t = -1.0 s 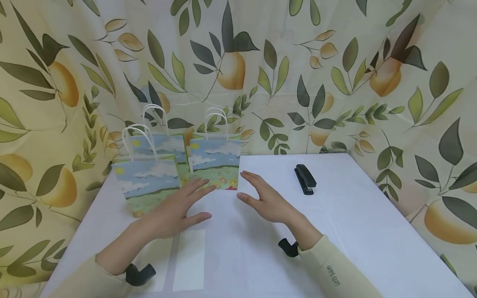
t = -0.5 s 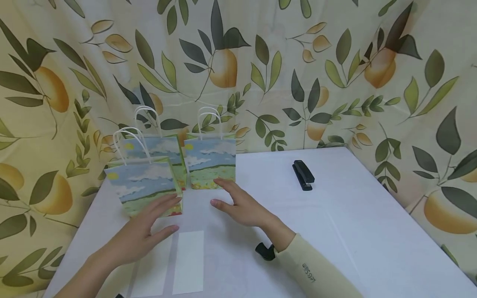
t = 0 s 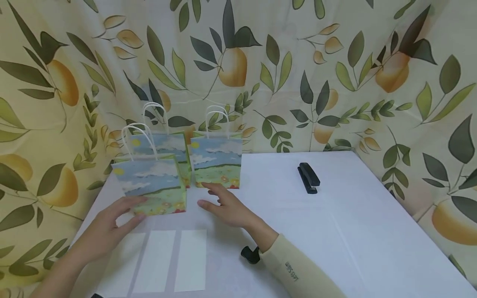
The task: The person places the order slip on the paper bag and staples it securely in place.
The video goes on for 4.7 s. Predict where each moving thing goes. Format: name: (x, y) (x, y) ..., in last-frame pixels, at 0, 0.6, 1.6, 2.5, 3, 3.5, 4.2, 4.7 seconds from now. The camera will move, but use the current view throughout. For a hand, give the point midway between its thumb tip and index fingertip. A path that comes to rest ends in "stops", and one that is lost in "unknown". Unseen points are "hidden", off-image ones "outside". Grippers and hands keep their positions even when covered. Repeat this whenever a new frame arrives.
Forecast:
landscape-print paper bag: (152, 185) (152, 185) (152, 185) (172, 185) (194, 183) (219, 184) (237, 186) (237, 187)
left hand: (156, 208) (134, 193) (136, 182) (156, 182) (178, 179) (203, 178) (222, 180) (222, 180)
right hand: (208, 191) (197, 185) (188, 178) (208, 179) (231, 178) (254, 177) (272, 180) (270, 186)

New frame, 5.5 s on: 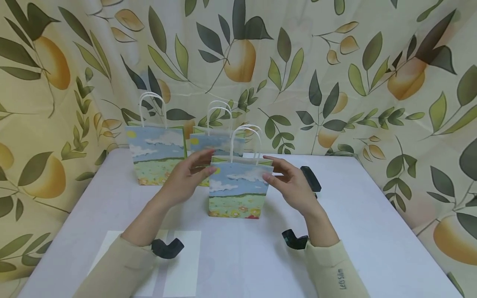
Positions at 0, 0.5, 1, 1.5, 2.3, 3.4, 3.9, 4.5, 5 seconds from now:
white order slip: (184, 263) (184, 263) (184, 263) (184, 263) (184, 263) (184, 263) (184, 263) (184, 261) (189, 252)
left hand: (224, 160) (226, 166) (226, 167) (227, 167) (224, 164) (204, 222) (192, 242) (193, 241) (200, 226)

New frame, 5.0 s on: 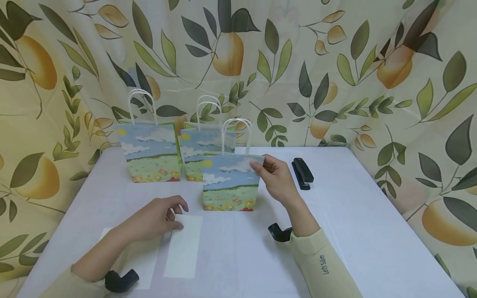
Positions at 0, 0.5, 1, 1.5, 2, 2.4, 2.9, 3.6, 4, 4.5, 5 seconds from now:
white order slip: (183, 246) (189, 237) (200, 211) (209, 193) (214, 185) (221, 181) (230, 177) stops
left hand: (194, 221) (197, 214) (204, 191) (209, 176) (214, 170) (221, 162) (230, 159) (233, 161) (236, 162) stops

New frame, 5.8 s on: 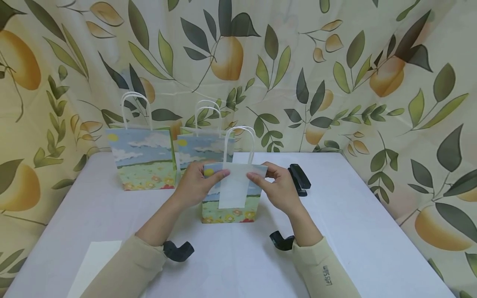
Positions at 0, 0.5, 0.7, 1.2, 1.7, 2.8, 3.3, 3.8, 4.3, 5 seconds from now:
black stapler: (299, 179) (299, 179) (299, 179) (299, 179) (299, 179) (297, 179) (296, 178) (295, 178) (297, 172) (296, 156)
right hand: (258, 175) (258, 175) (258, 176) (275, 167) (299, 159) (314, 175) (310, 177) (306, 177) (309, 170) (307, 157)

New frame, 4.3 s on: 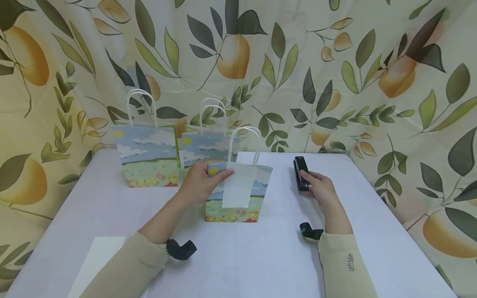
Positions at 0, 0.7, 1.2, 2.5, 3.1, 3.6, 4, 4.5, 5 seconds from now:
black stapler: (302, 173) (301, 156) (302, 150) (290, 155) (273, 160) (267, 156) (266, 148) (262, 149) (257, 151)
right hand: (314, 171) (312, 157) (308, 153) (293, 162) (275, 168) (268, 162) (268, 156) (266, 150) (263, 152)

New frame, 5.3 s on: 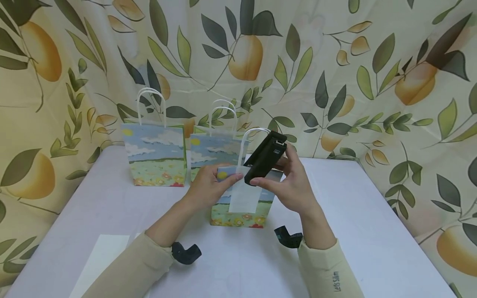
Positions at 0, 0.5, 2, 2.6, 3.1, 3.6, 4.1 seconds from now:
black stapler: (266, 157) (262, 156) (259, 155) stops
right hand: (270, 159) (267, 164) (262, 167) stops

